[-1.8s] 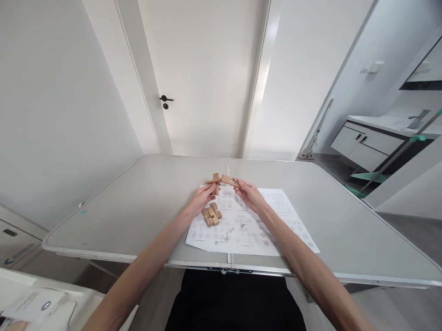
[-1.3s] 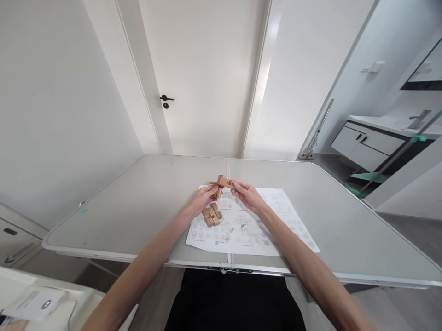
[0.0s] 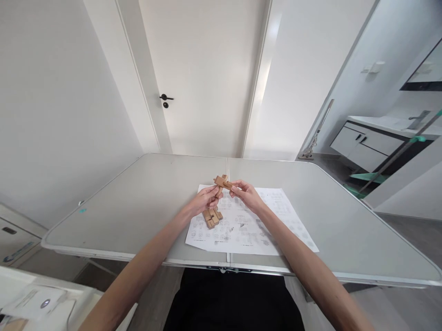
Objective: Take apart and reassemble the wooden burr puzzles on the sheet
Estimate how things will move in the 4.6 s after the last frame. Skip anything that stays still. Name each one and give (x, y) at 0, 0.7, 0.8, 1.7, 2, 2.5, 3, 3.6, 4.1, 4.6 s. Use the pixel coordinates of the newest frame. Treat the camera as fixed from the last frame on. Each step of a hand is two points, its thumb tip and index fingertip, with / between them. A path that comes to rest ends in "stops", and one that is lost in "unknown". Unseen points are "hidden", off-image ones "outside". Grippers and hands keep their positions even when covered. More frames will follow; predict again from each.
large brown wooden burr puzzle: (222, 182) (222, 185) (223, 185) (223, 185) (223, 183) (240, 177) (275, 184) stops
small pale wooden burr puzzle: (212, 216) (212, 216) (212, 216) (212, 216) (212, 216) (212, 216) (212, 216) (212, 216) (212, 217) (224, 193)
left hand: (221, 188)/(222, 194) (225, 191)/(226, 197) (225, 193)/(226, 198) (223, 192)/(224, 190) (221, 188)/(224, 188) (213, 179)/(217, 180) (214, 180)/(217, 182) (212, 179)/(215, 181) (206, 178)/(207, 181) (214, 181)/(214, 186)
right hand: (233, 188)/(230, 186) (231, 190)/(229, 187) (231, 189)/(229, 187) (232, 190)/(228, 187) (230, 190)/(229, 191) (242, 180)/(244, 180) (269, 178)/(269, 183) (241, 178)/(243, 183) (210, 235)/(201, 210) (217, 204)/(221, 186)

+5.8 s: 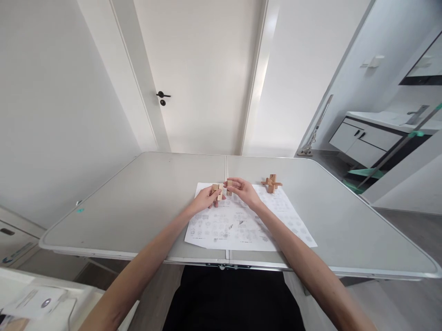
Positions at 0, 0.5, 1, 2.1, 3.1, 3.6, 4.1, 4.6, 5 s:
small pale wooden burr puzzle: (221, 192) (233, 180) (237, 179) (224, 181) (218, 184) stops
left hand: (224, 190)/(224, 193) (226, 202)/(229, 200) (217, 182)/(219, 190) (220, 185)/(223, 186) (224, 190)/(224, 181) (225, 192)/(225, 182) stops
right hand: (227, 187)/(227, 180) (236, 179)/(235, 174) (240, 176)/(242, 172) (232, 179)/(226, 185) (224, 187)/(225, 183) stops

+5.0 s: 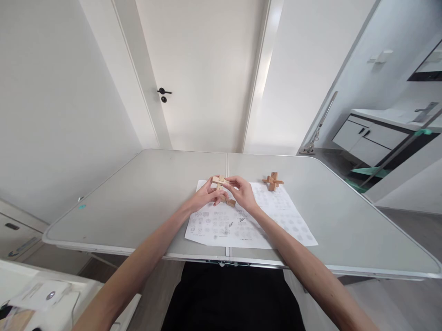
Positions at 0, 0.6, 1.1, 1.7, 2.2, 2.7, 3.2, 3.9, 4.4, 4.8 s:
small pale wooden burr puzzle: (220, 182) (211, 176) (215, 180) (219, 184) (220, 185) (218, 186) (218, 181) (219, 183) (219, 184) (247, 175)
pale notched wooden piece: (228, 201) (225, 198) (227, 193) (225, 186) hidden hidden hidden hidden hidden hidden
left hand: (224, 192)/(225, 179) (214, 178)/(215, 179) (223, 188)/(216, 173) (226, 194)/(218, 177) (227, 195)/(220, 177) (228, 197)/(222, 179) (224, 189)/(220, 175) (222, 190)/(226, 178) (221, 191)/(226, 177) (220, 184)/(225, 180)
right hand: (225, 184)/(225, 181) (220, 200)/(226, 196) (227, 195)/(231, 197) (227, 182)/(229, 185) (225, 185)/(227, 185) (224, 187)/(225, 186) (227, 182)/(227, 178) (225, 185)/(228, 195) (225, 184)/(228, 196) (246, 172)/(245, 179)

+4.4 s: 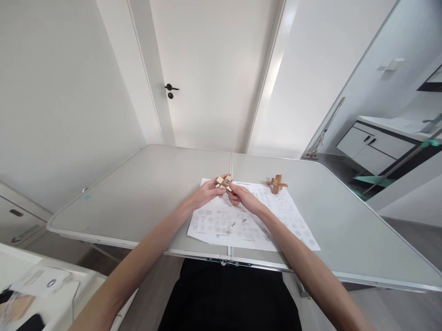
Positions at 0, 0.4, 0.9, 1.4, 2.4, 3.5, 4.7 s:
small pale wooden burr puzzle: (224, 183) (252, 175) (261, 183) stops
left hand: (226, 190)/(232, 176) (225, 183)/(230, 179) (226, 186)/(230, 182) (225, 185)/(225, 184) (201, 191)/(199, 190) (193, 180)/(190, 180) (191, 183)/(189, 184)
right hand: (231, 183)/(232, 195) (251, 172)/(250, 179) (257, 176)/(260, 182) (238, 180)/(242, 185) (227, 195)/(228, 197) stops

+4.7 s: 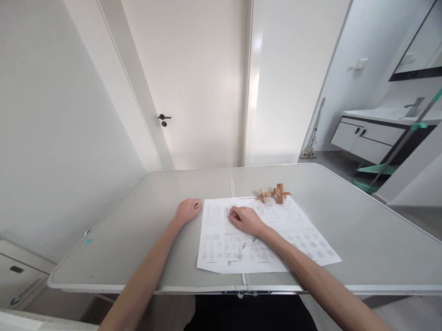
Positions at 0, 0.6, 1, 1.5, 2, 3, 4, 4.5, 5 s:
right hand: (233, 217)/(232, 219) (232, 217)/(233, 220) (232, 217)/(232, 220) (232, 217)/(233, 220) (233, 216)/(233, 220) (233, 216)/(234, 220) (246, 196)/(246, 198) (265, 190)/(269, 185) (268, 189)/(271, 187)

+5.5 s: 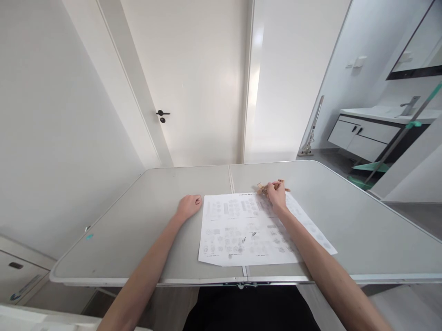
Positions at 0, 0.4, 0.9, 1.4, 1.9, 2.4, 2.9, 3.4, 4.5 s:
large brown wooden burr puzzle: (280, 185) (281, 185) (273, 177) (235, 193) (228, 194) (230, 196) (230, 197) (228, 197) (214, 191)
left hand: (197, 203)/(195, 205) (197, 203)/(195, 204) (197, 204)/(195, 205) (214, 192)/(215, 198) (225, 196)/(236, 195) (233, 206)/(228, 187) (235, 206)/(230, 188) (236, 209)/(231, 190) (203, 184)/(219, 189)

